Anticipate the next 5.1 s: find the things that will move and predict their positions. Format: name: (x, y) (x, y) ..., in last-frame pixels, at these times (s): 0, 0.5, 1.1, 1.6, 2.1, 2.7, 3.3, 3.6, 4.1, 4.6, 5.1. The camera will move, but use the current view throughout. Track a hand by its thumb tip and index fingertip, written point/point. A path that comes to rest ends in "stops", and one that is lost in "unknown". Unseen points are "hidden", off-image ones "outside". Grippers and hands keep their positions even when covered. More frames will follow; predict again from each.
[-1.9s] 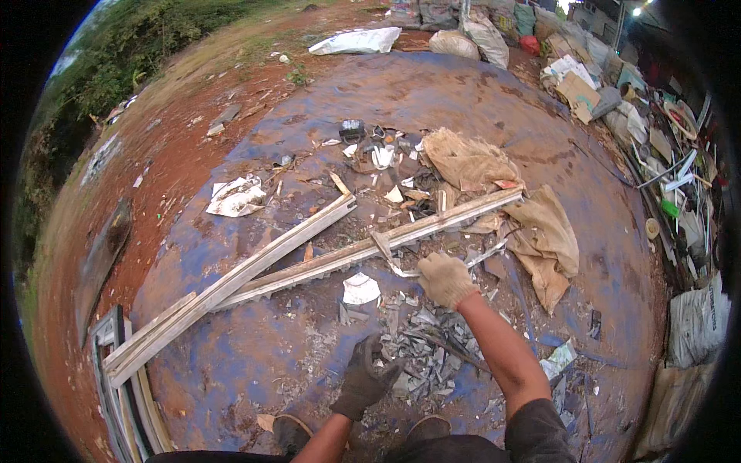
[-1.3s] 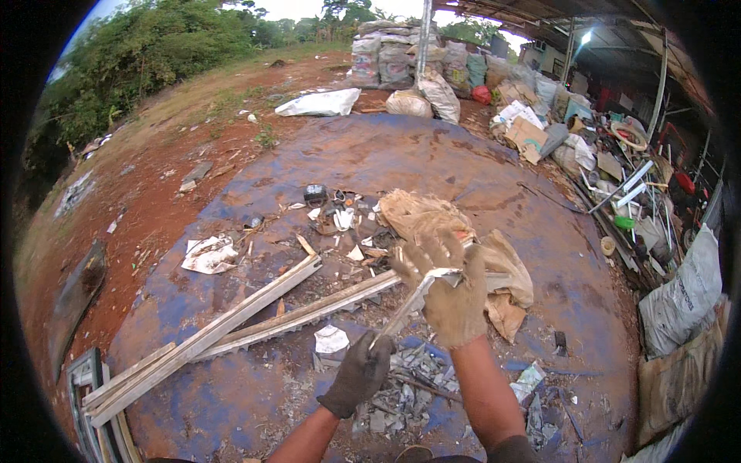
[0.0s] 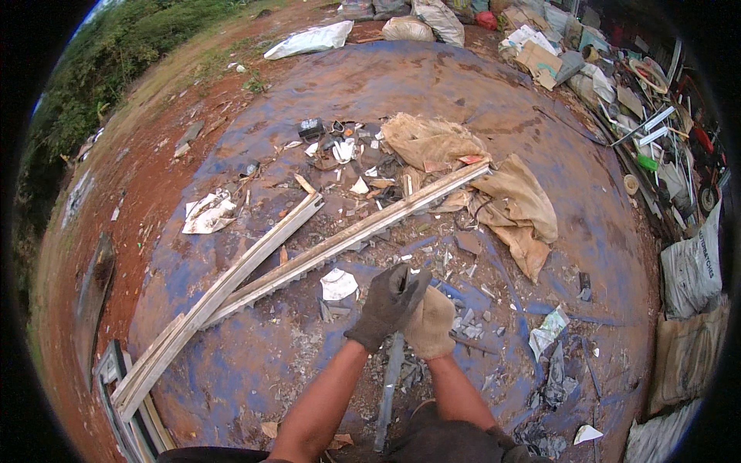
long gray metal strip: (395, 353) (411, 357) (395, 364) (402, 357) (385, 363) (404, 357) (398, 358) (397, 358) (400, 358) (410, 352) (409, 342)
left hand: (417, 282)/(410, 272) (405, 300)/(409, 301) (389, 293)/(388, 292) (393, 286)/(390, 291) (374, 268)/(382, 279) (407, 312)/(406, 306) (394, 312)/(394, 319) (390, 311)/(391, 321) (405, 308)/(406, 311) (395, 322)/(387, 309) (424, 362)/(413, 350)
right hand: (404, 299)/(410, 303) (423, 287)/(424, 283) (400, 299)/(400, 291) (425, 308)/(425, 302) (386, 340)/(385, 337) (418, 317)/(413, 325) (409, 315)/(403, 320) (406, 319)/(397, 324) (408, 322)/(400, 318) (424, 316)/(419, 318) (427, 306)/(418, 316)

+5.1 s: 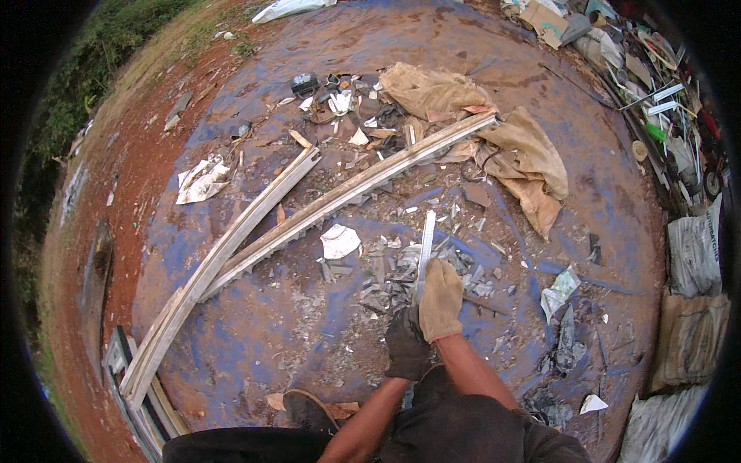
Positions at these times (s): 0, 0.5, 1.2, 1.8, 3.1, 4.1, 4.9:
long gray metal strip: (417, 301) (418, 306) (387, 285) (414, 262) (425, 265) (411, 276) (413, 277)
left hand: (432, 322)/(421, 310) (409, 308)/(411, 314) (387, 276)/(384, 267) (407, 260)/(405, 249) (404, 206)/(431, 235) (395, 224)/(415, 243) (404, 225)/(419, 244)
right hand: (435, 263)/(426, 274) (424, 283)/(419, 283) (394, 292)/(393, 288) (414, 267)/(416, 271) (431, 278)/(427, 280) (400, 303)/(405, 301) (404, 298)/(414, 276)

